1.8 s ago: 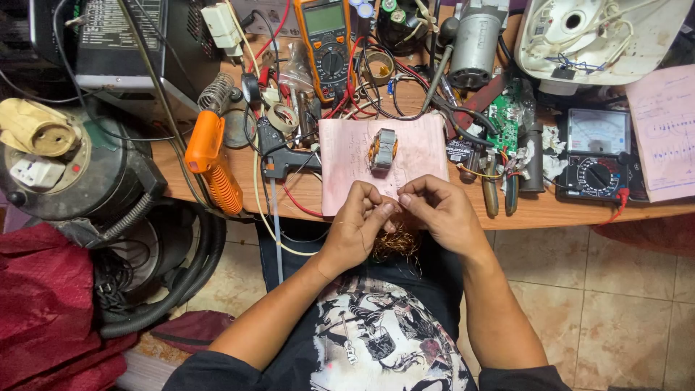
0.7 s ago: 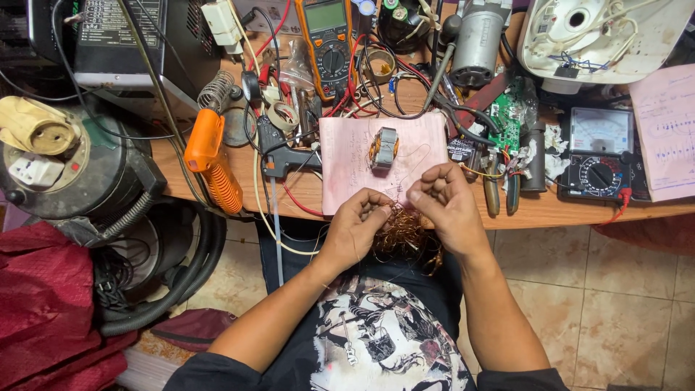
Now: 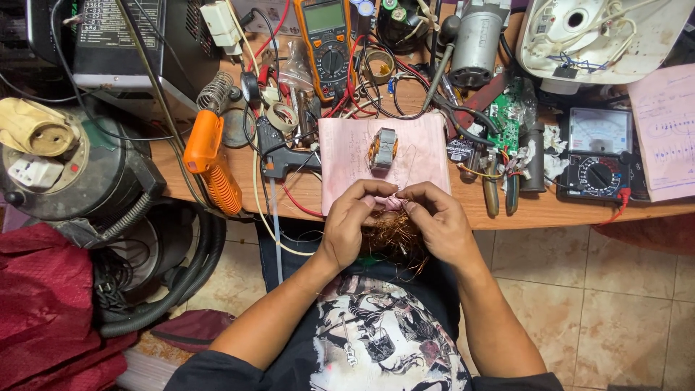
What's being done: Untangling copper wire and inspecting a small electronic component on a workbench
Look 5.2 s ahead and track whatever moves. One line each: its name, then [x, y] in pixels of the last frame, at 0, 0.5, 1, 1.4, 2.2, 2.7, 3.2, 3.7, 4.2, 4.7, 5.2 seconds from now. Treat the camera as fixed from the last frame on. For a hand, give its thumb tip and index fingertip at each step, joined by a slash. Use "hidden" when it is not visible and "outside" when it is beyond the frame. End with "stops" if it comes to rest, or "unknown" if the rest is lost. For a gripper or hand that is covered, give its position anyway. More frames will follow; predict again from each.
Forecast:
left hand: [370, 198]/[390, 190] [386, 204]/[382, 188] [391, 205]/[395, 202] [384, 202]/[386, 208] [391, 202]/[390, 199] [378, 185]/[383, 192] [375, 185]/[379, 187] [394, 214]/[396, 206] [393, 213]/[395, 209] [397, 216]/[398, 216] [413, 223]/[398, 187]
right hand: [407, 204]/[399, 196] [413, 204]/[413, 194] [422, 194]/[431, 183] [418, 192]/[434, 182] [403, 202]/[399, 201] [400, 216]/[405, 213] [408, 205]/[410, 206] [412, 202]/[412, 202] [417, 202]/[422, 200] [405, 197]/[404, 191] [408, 188]/[408, 168]

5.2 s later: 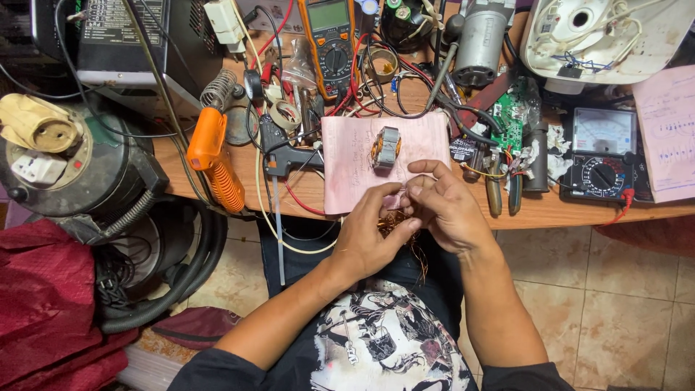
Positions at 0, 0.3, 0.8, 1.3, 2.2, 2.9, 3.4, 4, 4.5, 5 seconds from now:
tangled copper wire bundle: [397, 225] [405, 241] [389, 260] [409, 249] [399, 241] [403, 225] [396, 228] [402, 233] [395, 247] [395, 239]
black-handled cutting pliers: [463, 115] [463, 115] [463, 115] [463, 115] [463, 115] [463, 115] [463, 115] [463, 115] [463, 115] [454, 101]
left hand: [416, 222]/[401, 186] [403, 210]/[415, 195] [389, 235]/[394, 239] [404, 208]/[408, 212] [386, 224]/[397, 209] [392, 216]/[388, 188] [389, 206]/[381, 188] [393, 209]/[397, 197] [400, 211]/[400, 212] [392, 206]/[392, 204]
right hand: [410, 187]/[410, 167] [418, 178]/[431, 164] [424, 161]/[428, 152] [427, 191]/[408, 185] [432, 157]/[427, 146] [408, 224]/[425, 170] [410, 222]/[428, 174] [417, 202]/[411, 197] [440, 164]/[436, 172] [449, 129]/[464, 97]

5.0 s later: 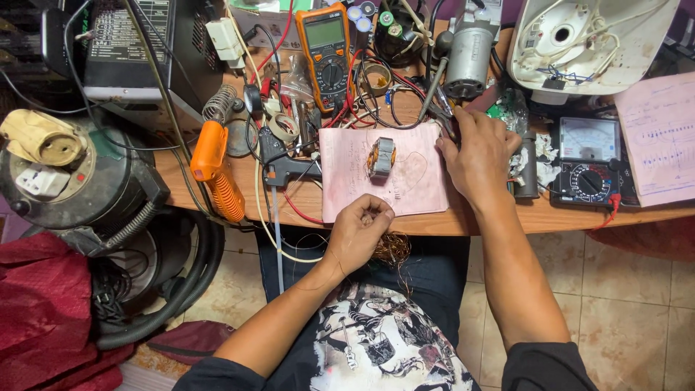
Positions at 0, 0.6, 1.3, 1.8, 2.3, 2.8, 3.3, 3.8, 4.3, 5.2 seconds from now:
tangled copper wire bundle: [392, 249] [391, 237] [394, 243] [394, 247] [354, 229] [374, 229] [358, 228] [360, 235] [362, 242] [370, 245]
small motor stator with copper windings: [381, 159] [381, 159] [381, 159] [381, 159] [381, 159] [381, 159] [381, 159] [381, 159] [381, 159] [383, 173]
black-handled cutting pliers: [446, 116] [421, 209] [414, 208] [463, 131] [472, 139] stops
left hand: [389, 217]/[389, 215] [383, 206]/[382, 203] [385, 212]/[379, 186] [382, 210]/[379, 190] [338, 167]/[329, 147] [318, 283]/[325, 272] [271, 224]/[308, 207] [376, 184]/[380, 165] [355, 169]/[357, 156] [397, 200]/[376, 154]
right hand: [442, 142]/[455, 111] [418, 218]/[419, 222] [408, 211]/[413, 225] [459, 151]/[469, 139] [355, 239]/[361, 220] [386, 226]/[392, 234] [373, 228]/[374, 228] [361, 224]/[366, 220] [378, 208]/[379, 202] [382, 194]/[388, 152]

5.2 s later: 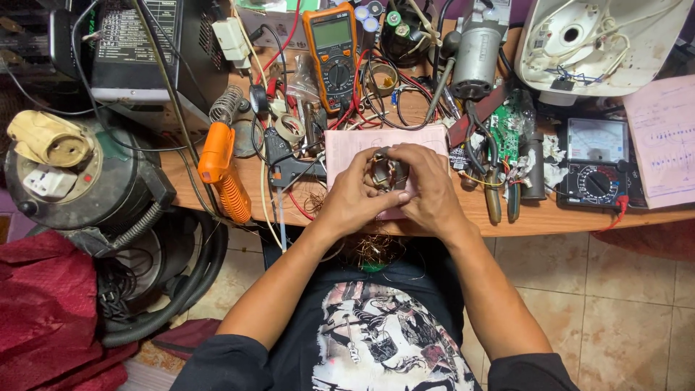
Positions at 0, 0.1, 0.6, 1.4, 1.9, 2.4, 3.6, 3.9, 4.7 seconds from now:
small motor stator with copper windings: [386, 172] [385, 172] [372, 166] [383, 163] [397, 180] [398, 183] [385, 161] [392, 163] [395, 165]
left hand: [400, 199]/[379, 151] [396, 194]/[376, 154] [360, 173]/[376, 154] [380, 181]/[372, 150] [395, 204]/[375, 159] [400, 207]/[391, 179] [377, 179]/[366, 178] [393, 189]/[386, 191] [377, 198]/[377, 202]
right hand: [385, 192]/[391, 150] [383, 191]/[388, 152] [413, 177]/[398, 168] [390, 190]/[385, 186] [406, 193]/[399, 189] [405, 195]/[393, 189] [420, 175]/[434, 155] [397, 175]/[406, 155] [413, 174]/[418, 137]

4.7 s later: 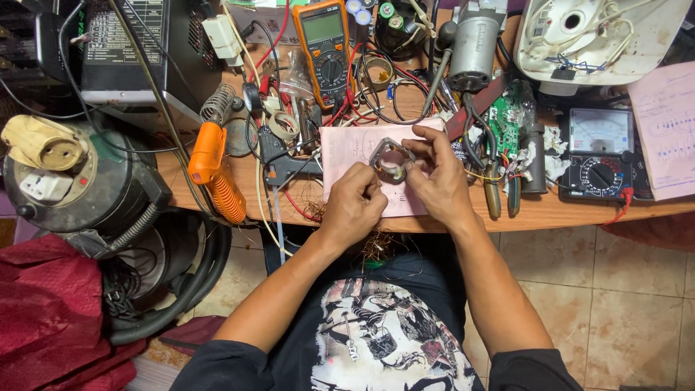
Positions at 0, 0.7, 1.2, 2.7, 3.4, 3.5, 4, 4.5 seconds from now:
left hand: [374, 194]/[374, 198] [379, 193]/[378, 180] [368, 182]/[374, 168] [381, 177]/[384, 175] [376, 172]/[388, 163] [377, 173]/[388, 167] [378, 173]/[383, 163] [381, 174]/[386, 162]
right hand: [411, 169]/[415, 131] [409, 179]/[404, 178] [402, 174]/[404, 178] [398, 167]/[394, 155] [397, 178]/[400, 153] [395, 176]/[397, 155] [397, 174]/[409, 155] [397, 171]/[398, 169]

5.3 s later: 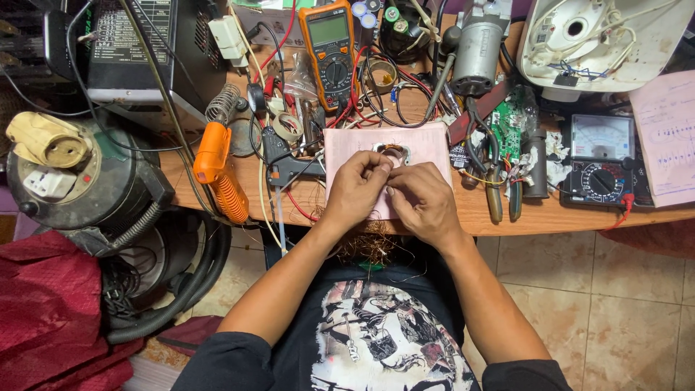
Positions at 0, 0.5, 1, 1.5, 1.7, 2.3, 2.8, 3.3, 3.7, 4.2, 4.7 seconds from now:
black-handled cutting pliers: [479, 135] [479, 135] [479, 135] [479, 135] [479, 135] [479, 135] [479, 135] [479, 135] [479, 135] [477, 124] [460, 151]
left hand: [387, 167]/[391, 163] [375, 169]/[381, 168] [380, 175]/[390, 177] [359, 167]/[375, 161] [386, 168]/[389, 153] [380, 174]/[386, 175] [377, 171]/[381, 158] [383, 173]/[388, 172] [385, 186]/[386, 153] [393, 177]/[395, 170] [386, 170]/[387, 166]
right hand: [388, 188]/[388, 187] [403, 173]/[403, 175] [399, 161]/[397, 163] [415, 169]/[414, 163] [391, 193]/[396, 179] [406, 157]/[410, 160] [409, 177]/[405, 169] [407, 166]/[409, 167] [447, 136]/[457, 125] [462, 151]/[481, 118] [456, 170]/[465, 146]

